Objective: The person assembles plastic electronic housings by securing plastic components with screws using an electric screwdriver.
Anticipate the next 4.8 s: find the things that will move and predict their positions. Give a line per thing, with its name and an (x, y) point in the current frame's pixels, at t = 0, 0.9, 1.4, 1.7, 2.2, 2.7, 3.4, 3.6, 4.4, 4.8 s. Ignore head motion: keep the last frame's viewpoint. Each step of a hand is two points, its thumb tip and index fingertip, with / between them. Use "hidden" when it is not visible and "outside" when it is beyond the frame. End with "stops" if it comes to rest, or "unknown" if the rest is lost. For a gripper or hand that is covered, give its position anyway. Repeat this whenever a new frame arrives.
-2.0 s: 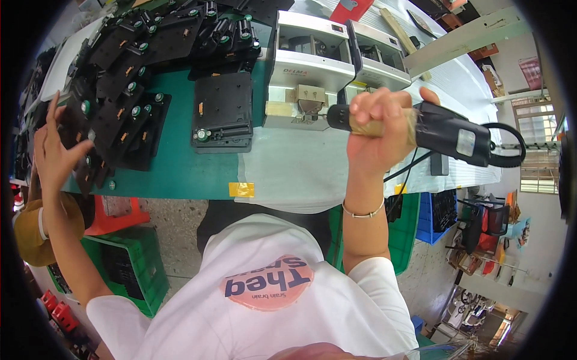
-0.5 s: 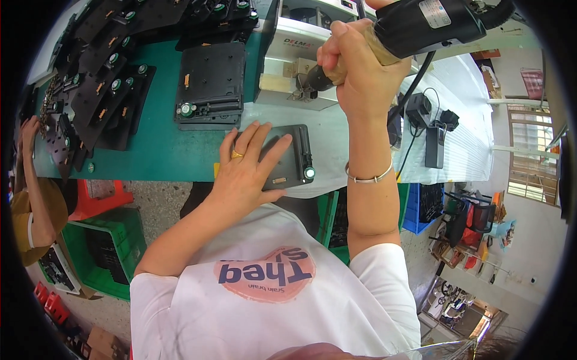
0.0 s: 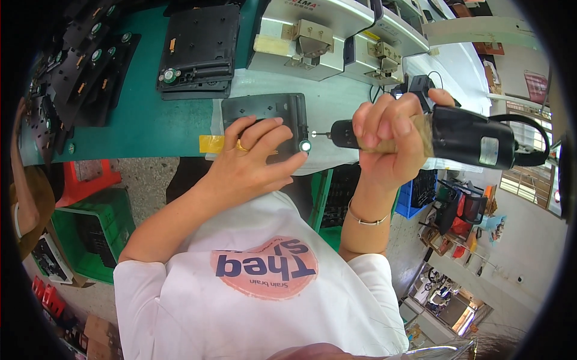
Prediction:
black electric screwdriver with taped grip: (431, 136) (414, 145) (405, 142) (396, 140) (390, 136) (390, 153) (434, 71) (430, 65) (423, 52) (415, 35)
left hand: (282, 181)/(302, 159) (276, 163)/(304, 151) (276, 160)/(306, 152) (277, 162)/(304, 152) (280, 164)/(299, 151) (280, 164)/(304, 151) (284, 161)/(306, 147) (285, 162)/(306, 146) unknown
right hand: (406, 117)/(437, 79) (385, 125)/(423, 97) (377, 126)/(410, 91) (344, 121)/(386, 79) (336, 119)/(390, 91) (347, 128)/(393, 119) (394, 31)/(440, 24) (388, 26)/(429, 18) (374, 18)/outside (357, 8)/outside

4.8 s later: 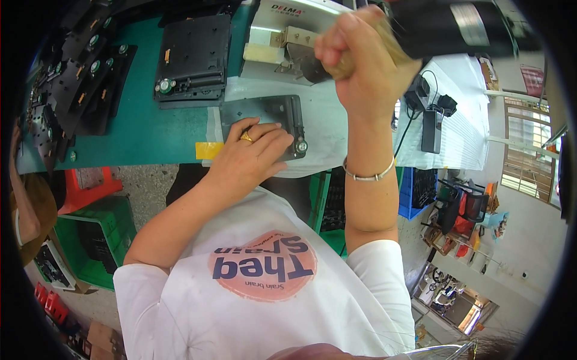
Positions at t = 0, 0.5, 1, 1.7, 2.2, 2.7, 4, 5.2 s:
black electric screwdriver with taped grip: (401, 34) (404, 165) (395, 168) (386, 179) (385, 184) (386, 176) (455, 96) (441, 152)
left hand: (281, 167)/(289, 140) (274, 163)/(299, 149) stops
right hand: (341, 12)/outside (375, 153)/(412, 124) (362, 150)/(402, 128) (350, 152)/(392, 149) (352, 151)/(406, 133) (350, 144)/(394, 140) (437, 66)/(465, 68) (431, 137)/(456, 111)

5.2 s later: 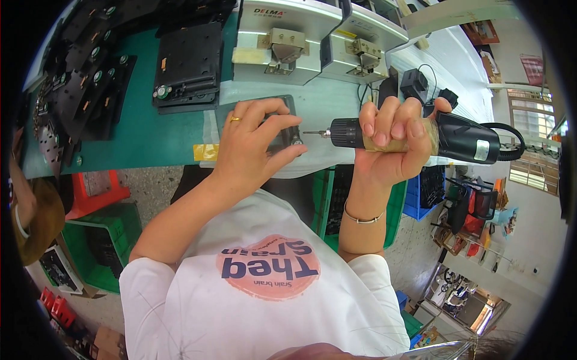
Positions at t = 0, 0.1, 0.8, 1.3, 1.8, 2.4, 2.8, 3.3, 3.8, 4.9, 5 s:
black electric screwdriver with taped grip: (433, 137) (428, 137) (411, 141) (370, 146) (353, 143) (331, 118) (336, 136) (331, 146) (400, 122) (405, 140) (404, 141)
left hand: (294, 149)/(296, 121) (292, 147)/(292, 129) (281, 145)/(282, 139) (260, 162)/(266, 146) (254, 169)/(261, 157) (260, 162)/(260, 154) (261, 159)/(256, 155) (262, 160)/(258, 155) (260, 167)/(259, 159) (272, 150)/(269, 136) (270, 151)/(266, 142)
right hand: (420, 122)/(445, 93) (413, 123)/(439, 92) (390, 126)/(425, 88) (329, 138)/(374, 96) (310, 138)/(344, 99) (272, 118)/(315, 64) (275, 132)/(315, 92) (277, 136)/(313, 97) (369, 99)/(404, 84) (392, 121)/(423, 95) (386, 123)/(420, 93)

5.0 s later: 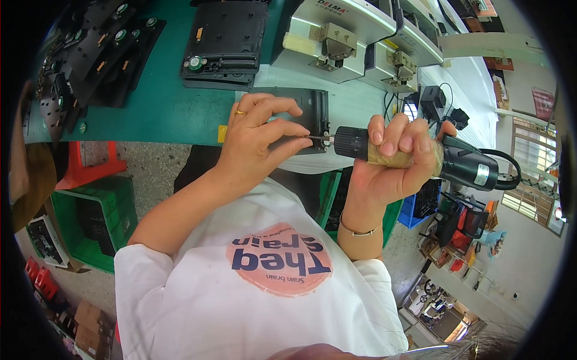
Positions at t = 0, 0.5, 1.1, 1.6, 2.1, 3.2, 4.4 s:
black electric screwdriver with taped grip: (436, 158) (424, 161) (394, 165) (378, 154) (348, 164) (415, 166) (435, 151)
black plastic housing panel: (284, 121) (286, 121) (286, 120) (288, 119) (289, 118) (290, 121) (214, 19)
left hand: (301, 144)/(299, 135) (295, 154)/(292, 145) (281, 161)/(284, 150) (275, 161)/(280, 138) (276, 158)/(279, 139) (286, 159)/(296, 120) (184, 24)/(183, 11)
right hand: (425, 139)/(455, 119) (400, 141)/(440, 109) (354, 148)/(405, 117) (337, 135)/(383, 109) (290, 143)/(362, 94) (398, 142)/(430, 127) (428, 132)/(444, 121)

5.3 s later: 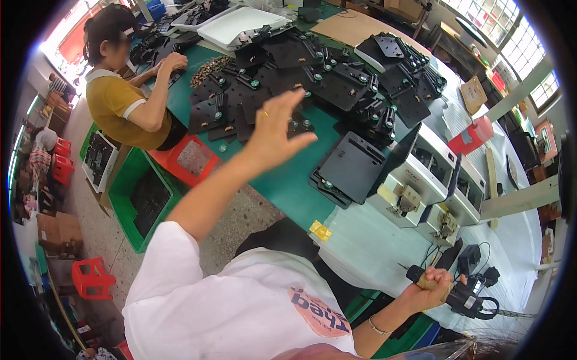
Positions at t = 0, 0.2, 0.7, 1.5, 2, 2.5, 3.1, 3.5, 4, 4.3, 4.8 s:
black electric screwdriver with taped grip: (448, 291) (449, 285) (461, 276) (458, 231) (458, 198) (450, 276) (434, 280) (423, 279) stops
black plastic housing panel: (291, 53) (291, 53) (288, 56) (253, 53) (345, 239) (354, 240) stops
left hand: (310, 138)/(300, 92) (289, 88)/(277, 47) (281, 68)/(285, 33) (248, 66)/(239, 32) (302, 263)/(335, 212) (324, 258)/(357, 231) (342, 277)/(367, 271) (344, 272)/(367, 270) (347, 267)/(366, 268) (346, 267)/(365, 269) (345, 272)/(363, 272)
right hand: (447, 277)/(463, 271) (449, 270)/(465, 265) (460, 260)/(480, 255) (447, 207)/(472, 203) (431, 180)/(454, 169) (441, 258)/(467, 245) (425, 262)/(451, 252) (404, 262)/(442, 251) (399, 250)/(433, 244) (401, 254)/(432, 256) (405, 262)/(437, 261)

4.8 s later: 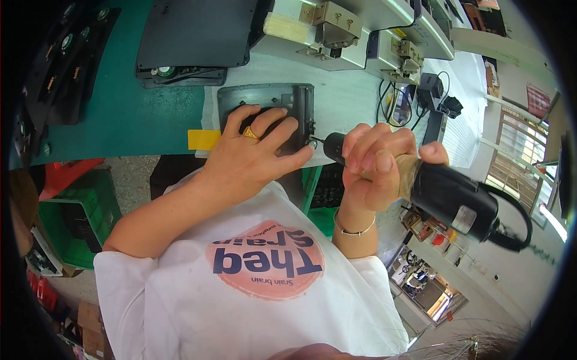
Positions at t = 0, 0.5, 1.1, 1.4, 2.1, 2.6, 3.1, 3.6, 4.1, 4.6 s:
black electric screwdriver with taped grip: (415, 180) (426, 164) (469, 100) (465, 96) (456, 39) (427, 191) (417, 191) (405, 194) (407, 198) (400, 197)
left hand: (279, 162)/(304, 153) (276, 160)/(304, 150) (280, 155)/(304, 148) (281, 154)/(304, 147) (279, 155)/(299, 144) (277, 153)/(299, 140) (279, 152)/(303, 143) stops
right hand: (382, 154)/(430, 138) (393, 141)/(438, 120) (443, 49)/(489, 51) (433, 44)/(484, 45) (399, 0)/outside (405, 179)/(445, 152) (394, 175)/(433, 151) (362, 168)/(418, 147) (373, 170)/(415, 168) (365, 162)/(422, 154)

